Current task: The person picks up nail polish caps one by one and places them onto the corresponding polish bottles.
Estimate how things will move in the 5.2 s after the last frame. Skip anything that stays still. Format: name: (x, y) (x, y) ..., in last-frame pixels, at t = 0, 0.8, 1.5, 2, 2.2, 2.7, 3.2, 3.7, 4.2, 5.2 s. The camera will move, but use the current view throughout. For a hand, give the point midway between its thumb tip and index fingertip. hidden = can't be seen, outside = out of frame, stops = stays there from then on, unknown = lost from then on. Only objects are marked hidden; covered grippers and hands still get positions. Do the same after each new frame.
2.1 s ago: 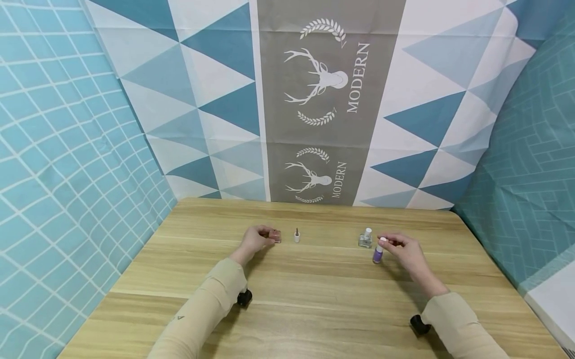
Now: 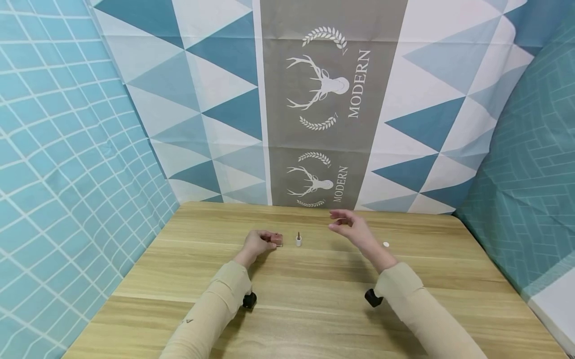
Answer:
pink nail polish bottle: (278, 239) (278, 239) (277, 240) (278, 240) (278, 239) (277, 239) (278, 238) (279, 234) (282, 229) (290, 219)
white nail polish cap with brush: (298, 241) (298, 241) (298, 241) (299, 240) (299, 240) (300, 239) (308, 236) (322, 226) (333, 214) (366, 192)
left hand: (271, 243) (271, 243) (271, 243) (271, 243) (271, 243) (271, 243) (272, 240) (273, 237) (275, 232) (284, 221)
right hand: (325, 220) (304, 230) (296, 240) (293, 244) (293, 244) (294, 245) (302, 241) (317, 230) (328, 219) (362, 194)

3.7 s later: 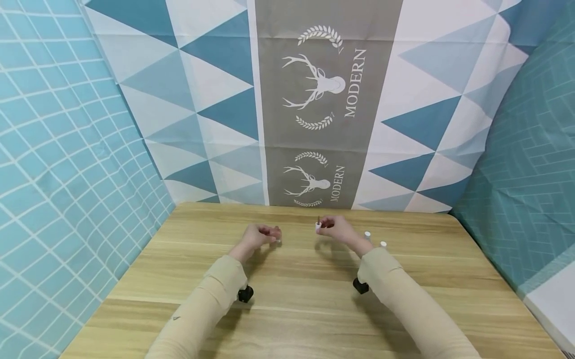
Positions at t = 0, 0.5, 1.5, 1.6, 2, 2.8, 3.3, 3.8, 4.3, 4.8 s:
pink nail polish bottle: (276, 234) (279, 230) (287, 219) (289, 219) (296, 223) (311, 245) (322, 258) (325, 266) stops
white nail polish cap with brush: (319, 226) (330, 214) (363, 192) (365, 191) (371, 192) (361, 217) (356, 235) (357, 246) (355, 250) (354, 253)
left hand: (270, 237) (272, 233) (281, 221) (283, 222) (292, 225) (306, 248) (317, 262) (320, 270) stops
right hand: (314, 230) (325, 219) (358, 194) (360, 193) (365, 195) (360, 221) (355, 237) (354, 248) (353, 253) (353, 255)

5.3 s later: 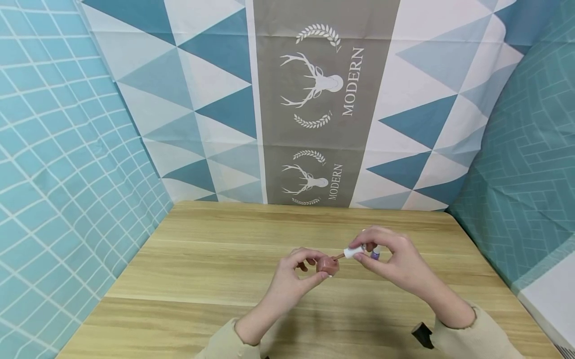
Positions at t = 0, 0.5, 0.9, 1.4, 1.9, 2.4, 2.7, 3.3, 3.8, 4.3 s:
white nail polish cap with brush: (352, 251) (350, 252) (352, 254) (353, 253) (353, 252) (350, 254) (347, 257) (346, 256) (341, 254) (340, 249)
right hand: (349, 254) (347, 254) (348, 257) (349, 256) (349, 255) (346, 258) (343, 259) (339, 258) (333, 255) (333, 252)

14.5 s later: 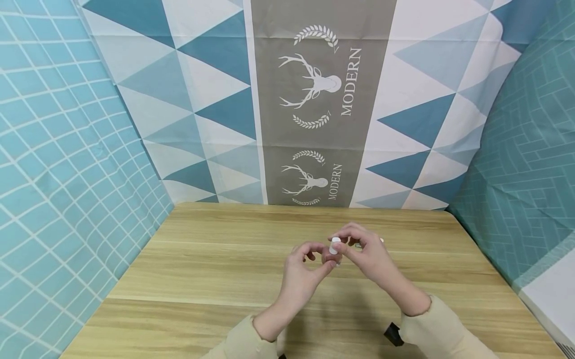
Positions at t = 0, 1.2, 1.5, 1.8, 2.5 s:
pink nail polish bottle: (332, 256) (387, 226) (392, 225) (393, 226) (388, 236)
white nail polish cap with brush: (334, 245) (392, 214) (397, 214) (397, 216) (391, 228)
left hand: (330, 258) (294, 240) (280, 242) (274, 246) (270, 252)
right hand: (328, 244) (387, 212) (393, 212) (394, 214) (388, 224)

